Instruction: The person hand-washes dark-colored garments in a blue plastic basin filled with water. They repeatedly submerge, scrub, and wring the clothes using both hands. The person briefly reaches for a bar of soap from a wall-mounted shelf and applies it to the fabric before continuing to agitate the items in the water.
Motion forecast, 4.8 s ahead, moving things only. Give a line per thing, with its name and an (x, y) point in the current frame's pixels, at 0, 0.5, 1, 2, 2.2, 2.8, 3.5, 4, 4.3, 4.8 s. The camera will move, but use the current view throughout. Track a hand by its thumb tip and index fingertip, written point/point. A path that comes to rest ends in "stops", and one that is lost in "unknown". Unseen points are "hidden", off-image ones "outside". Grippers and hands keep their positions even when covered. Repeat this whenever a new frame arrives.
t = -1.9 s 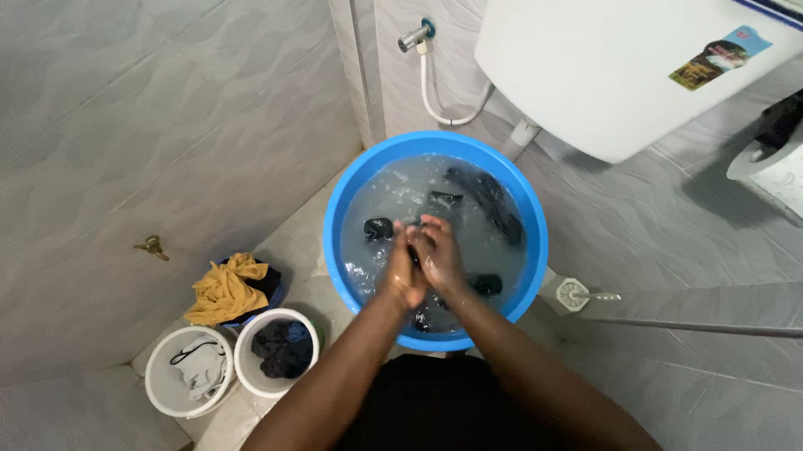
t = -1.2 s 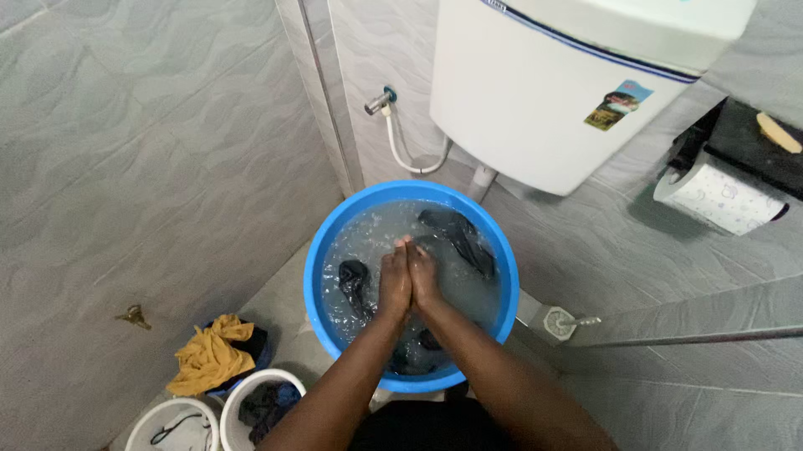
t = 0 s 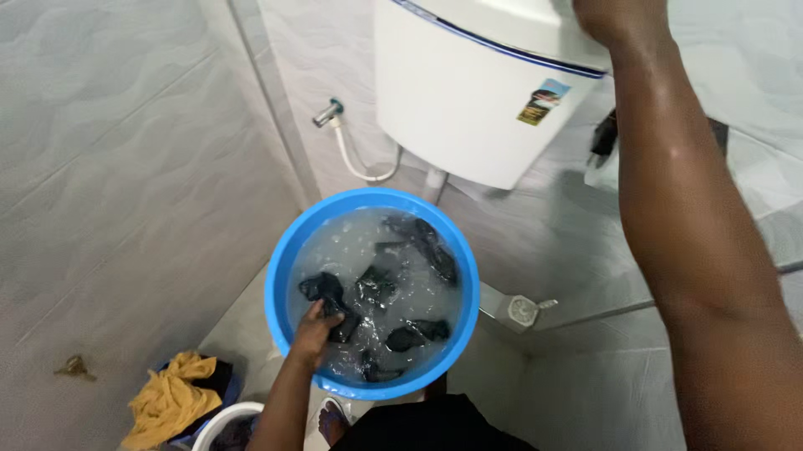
black sock: (329, 301) (340, 296) (343, 299) (349, 270) (360, 279) (349, 278) (343, 267) (345, 260) (347, 254) (351, 250)
pale yellow soap bar: hidden hidden (615, 147) (401, 277) (401, 277) (400, 276) (400, 275) (393, 270) (389, 267) (382, 262)
left hand: (339, 318)/(333, 300) (332, 295)/(340, 278) (322, 304)/(343, 280) (307, 269)/(312, 261) (335, 276)/(349, 277) (286, 264)/(329, 257) (329, 255)/(334, 232) (329, 246)/(359, 228) (342, 241)/(361, 224) (352, 243)/(360, 229)

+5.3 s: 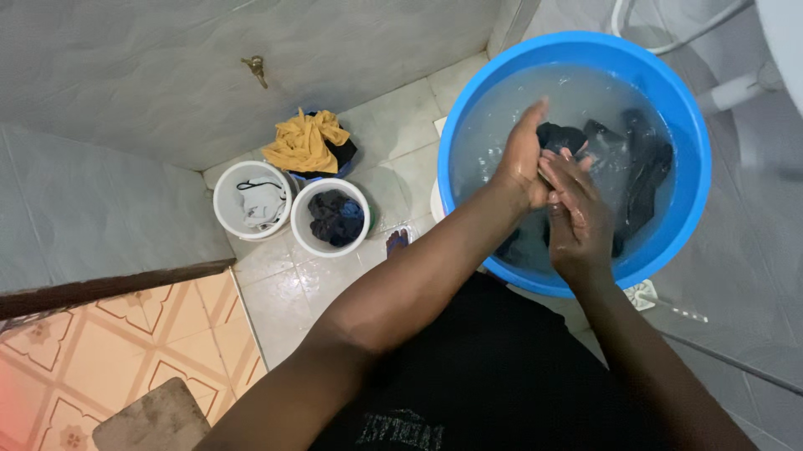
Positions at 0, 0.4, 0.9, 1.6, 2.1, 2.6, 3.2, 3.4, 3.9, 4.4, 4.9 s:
black sock: (560, 140) (554, 128) (577, 141) (535, 162) (552, 144) (537, 168) (522, 179) (542, 189) (562, 152) (552, 193) (546, 144)
left hand: (548, 108)/(576, 129) (545, 123)/(552, 118) (577, 166)/(558, 137) (519, 149)/(535, 155) (513, 123)/(539, 150) (535, 166)/(551, 162) (535, 167)/(544, 166) (545, 187)/(565, 174) (512, 115)/(559, 126) (562, 157)/(580, 157) (509, 113)/(545, 124)
right hand: (556, 190)/(546, 165) (555, 187)/(547, 167) (601, 149)/(602, 123) (517, 187)/(513, 167) (520, 172)/(529, 163) (570, 144)/(565, 129) (539, 161)/(526, 151) (569, 147)/(557, 142) (522, 182)/(526, 140) (590, 136)/(576, 126) (528, 183)/(519, 161)

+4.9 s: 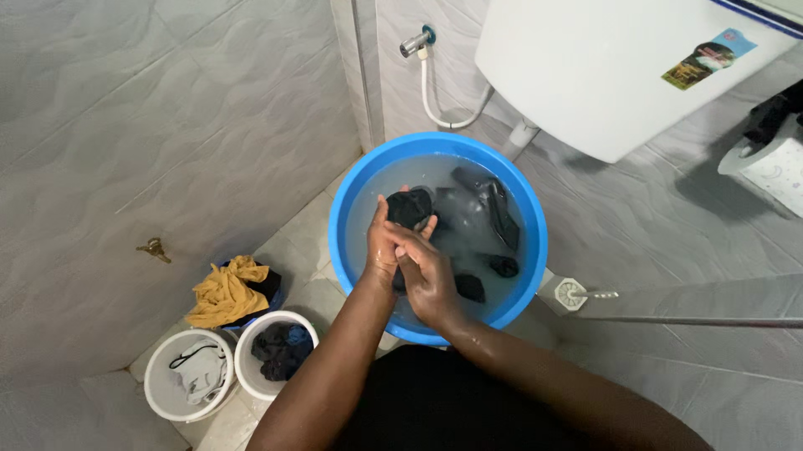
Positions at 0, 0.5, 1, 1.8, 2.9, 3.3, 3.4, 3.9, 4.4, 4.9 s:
black sock: (409, 210) (414, 251) (433, 244) (429, 239) (412, 262) (422, 262) (405, 261) (409, 251) (413, 257) (405, 265)
left hand: (376, 196)/(410, 192) (392, 203)/(427, 211) (420, 222)/(439, 224) (420, 207)/(437, 211) (410, 245)/(419, 245) (405, 245)/(412, 253) (392, 246)/(399, 249) (400, 233)/(405, 235) (423, 231)/(433, 237) (398, 260)/(401, 263)
right hand: (400, 249)/(388, 234) (414, 210)/(408, 198) (460, 180)/(453, 190) (794, 127)/outside (404, 228)/(411, 239) (429, 223)/(439, 238) (420, 242)/(433, 242) (404, 248)/(410, 240) (420, 216)/(422, 232) (419, 254)/(428, 255)

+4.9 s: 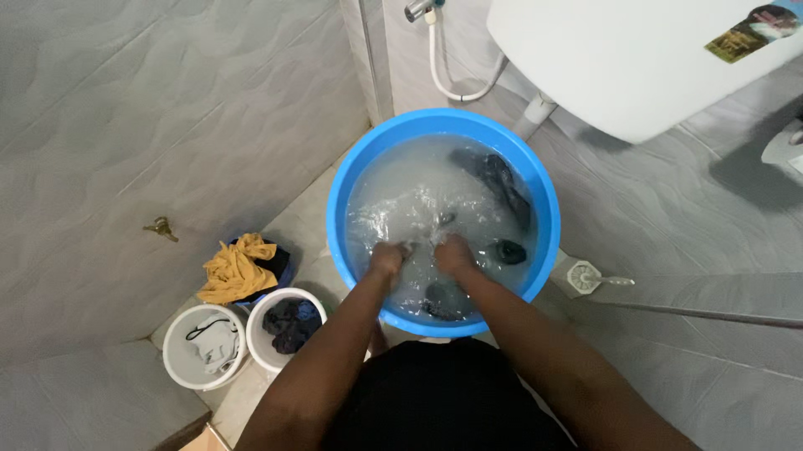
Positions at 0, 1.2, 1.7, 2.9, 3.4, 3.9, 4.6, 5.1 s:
black sock: (413, 249) (428, 239) (417, 238) (417, 246) (422, 226) (431, 244) (419, 240) (417, 237)
left hand: (407, 244)/(409, 247) (415, 207)/(423, 221) (409, 226)/(415, 227) (400, 237)/(404, 235) (417, 211)/(424, 211) (426, 216)/(424, 229) (409, 229)/(414, 224) (422, 210)/(433, 214)
right hand: (428, 238)/(437, 239) (442, 196)/(453, 210) (435, 239)/(438, 221) (436, 240)/(447, 237) (388, 240)/(390, 242) (430, 190)/(435, 198) (438, 228)/(437, 217) (419, 194)/(421, 186)

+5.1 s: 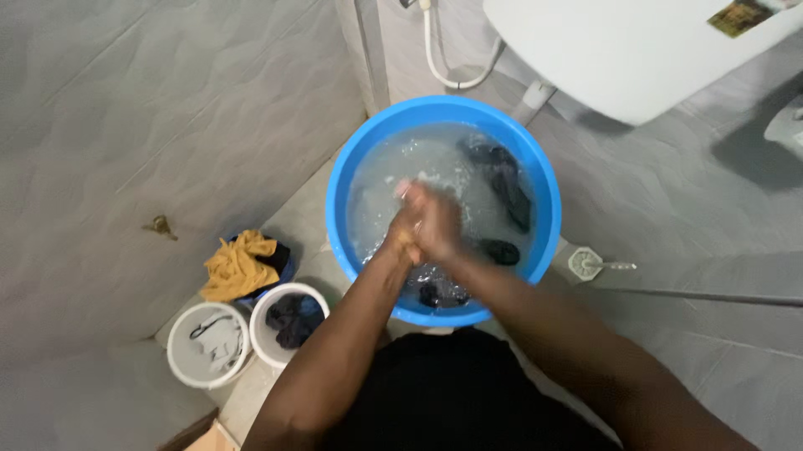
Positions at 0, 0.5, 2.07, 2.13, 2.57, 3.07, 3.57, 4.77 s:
black sock: (415, 232) (429, 210) (448, 207) (448, 209) (459, 162) hidden hidden hidden
black sock with dotted sole: hidden hidden hidden hidden hidden (407, 236) (418, 203) (461, 235)
left hand: (420, 205)/(431, 208) (409, 217)/(412, 213) (403, 217)/(394, 218) (401, 225)/(389, 223) (405, 259)/(392, 248) (405, 239)/(408, 206) (412, 216)/(401, 164) (447, 260)/(426, 244)
right hand: (416, 189)/(418, 181) (449, 189)/(458, 191) (454, 162)/(450, 177) (456, 165)/(453, 188) (448, 136)/(454, 123) unknown

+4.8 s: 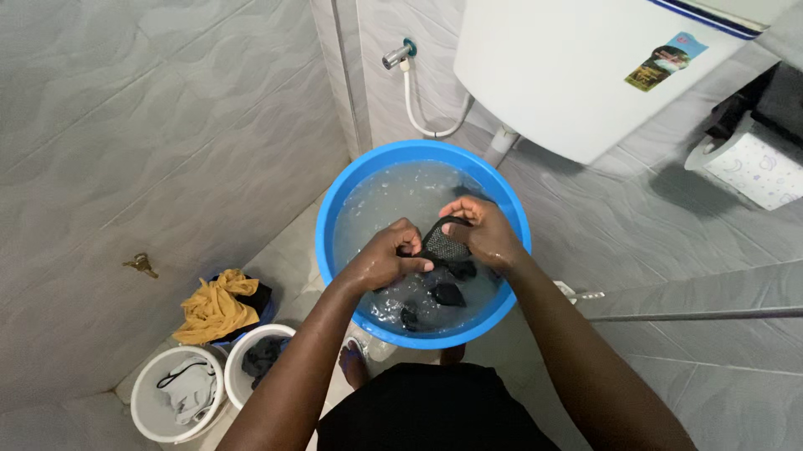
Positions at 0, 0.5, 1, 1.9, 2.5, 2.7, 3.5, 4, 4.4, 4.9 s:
black sock with dotted sole: (442, 247) (429, 238) (430, 235) (398, 213) (430, 208) (416, 213) (421, 225) (418, 200) (426, 229) (430, 231)
pale yellow soap bar: outside outside outside outside (537, 153) hidden hidden hidden hidden hidden
left hand: (430, 269)/(411, 255) (415, 233)/(400, 238) (433, 232)/(421, 240) (381, 207)/(389, 187) (411, 200)/(419, 186) (402, 192)/(427, 186) (400, 220)/(420, 215) (368, 209)/(409, 195) (384, 214)/(425, 210) (387, 214)/(431, 214)
right hand: (443, 230)/(441, 217) (428, 203)/(430, 194) (427, 209)/(425, 194) (801, 107)/outside (556, 151)/(531, 147) (416, 202)/(402, 181) (422, 181)/(411, 175) (401, 227)/(387, 198) (428, 173)/(410, 160) (425, 175)/(408, 172)

